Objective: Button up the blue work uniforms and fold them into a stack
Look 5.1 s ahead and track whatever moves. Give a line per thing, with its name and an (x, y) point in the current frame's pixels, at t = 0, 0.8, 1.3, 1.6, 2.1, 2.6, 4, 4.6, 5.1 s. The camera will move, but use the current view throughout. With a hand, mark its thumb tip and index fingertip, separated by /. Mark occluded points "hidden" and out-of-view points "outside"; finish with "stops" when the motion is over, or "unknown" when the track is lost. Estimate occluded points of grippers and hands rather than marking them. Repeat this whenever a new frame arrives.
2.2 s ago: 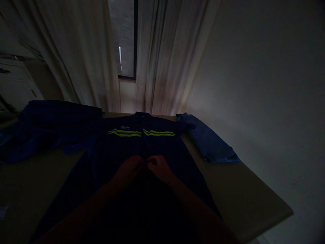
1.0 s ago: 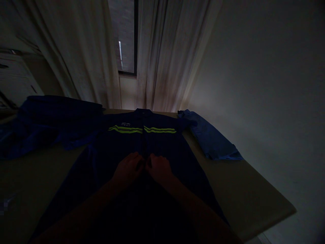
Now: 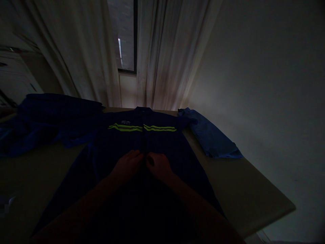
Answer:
left hand: (140, 161)/(142, 163) (139, 160)/(142, 161) (139, 160)/(141, 159) (142, 160)/(144, 160) (139, 161)/(142, 163) (144, 156)/(141, 161) (144, 158)/(144, 158) (144, 153)/(142, 150) (143, 141)/(147, 139)
right hand: (146, 161)/(145, 160) (147, 158)/(146, 159) (146, 161)/(145, 159) (148, 160)/(147, 158) (148, 160)/(146, 159) (146, 161)/(145, 160) (149, 153)/(146, 154) (151, 141)/(147, 138) (145, 139)/(148, 138)

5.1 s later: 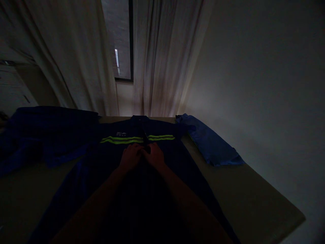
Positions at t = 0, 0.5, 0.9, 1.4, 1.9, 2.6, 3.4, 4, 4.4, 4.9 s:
dark blue work shirt with neon stripes: (142, 177) (143, 178) (144, 178) (141, 182) (141, 186) (142, 183) stops
right hand: (142, 149)/(145, 148) (150, 145)/(148, 144) (146, 149)/(145, 147) stops

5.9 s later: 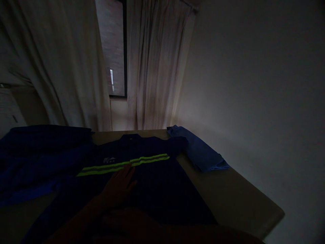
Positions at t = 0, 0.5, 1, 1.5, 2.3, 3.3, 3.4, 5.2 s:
dark blue work shirt with neon stripes: (129, 195) (131, 184) (131, 187) (124, 192) (128, 196) (132, 188) (132, 188) (135, 190)
left hand: (134, 180)/(136, 169) (102, 148)/(101, 146) (83, 162)/(90, 155) (73, 153)/(65, 154) (114, 158)/(115, 151) (159, 163)/(162, 159) (159, 163)/(162, 159) (165, 159)/(168, 158)
right hand: outside/(101, 226) (155, 144)/(154, 135) (168, 148)/(163, 147) (117, 169)/(117, 161) (130, 157)/(131, 144) unknown

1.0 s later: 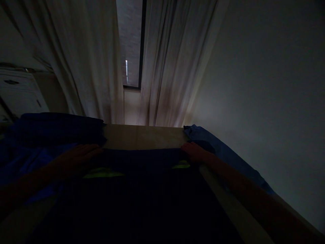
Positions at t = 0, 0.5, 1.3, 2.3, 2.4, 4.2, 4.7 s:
dark blue work shirt with neon stripes: (141, 198) (134, 207) (138, 212) (142, 201) (143, 200) (146, 203) (143, 222)
left hand: (91, 160)/(99, 152) (78, 152)/(70, 151) (124, 162)/(126, 152) (176, 174)/(180, 168) (177, 173)/(180, 168) (185, 170)/(187, 167) (155, 223)/(158, 227)
right hand: (187, 154)/(180, 151) (127, 177)/(127, 165) (142, 161)/(145, 145) unknown

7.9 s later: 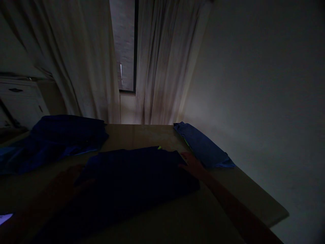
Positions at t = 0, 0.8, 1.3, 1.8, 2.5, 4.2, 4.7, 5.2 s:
dark blue work shirt with neon stripes: (133, 183) (164, 201) (207, 143) (213, 113) stops
dark blue work shirt with neon stripes: (67, 136) (67, 136) (67, 136) (73, 133) (103, 120) hidden (160, 131) (158, 134)
left hand: (96, 173)/(95, 164) (148, 184)/(151, 172) unknown
right hand: (178, 166)/(178, 154) (206, 207)/(194, 191) (192, 127)/(187, 122) (169, 154)/(168, 149) (167, 154)/(167, 146) unknown

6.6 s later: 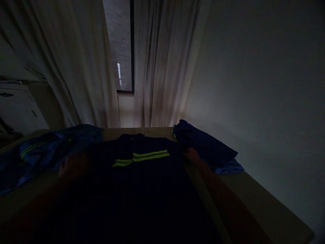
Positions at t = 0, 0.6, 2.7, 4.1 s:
dark blue work shirt with neon stripes: (133, 191) (136, 205) (138, 193) (139, 224)
left hand: (88, 157)/(87, 155) (136, 165)/(141, 154) (101, 157)/(108, 157) unknown
right hand: (183, 153)/(184, 154) (154, 164)/(151, 150) (162, 150)/(158, 145) outside/(249, 231)

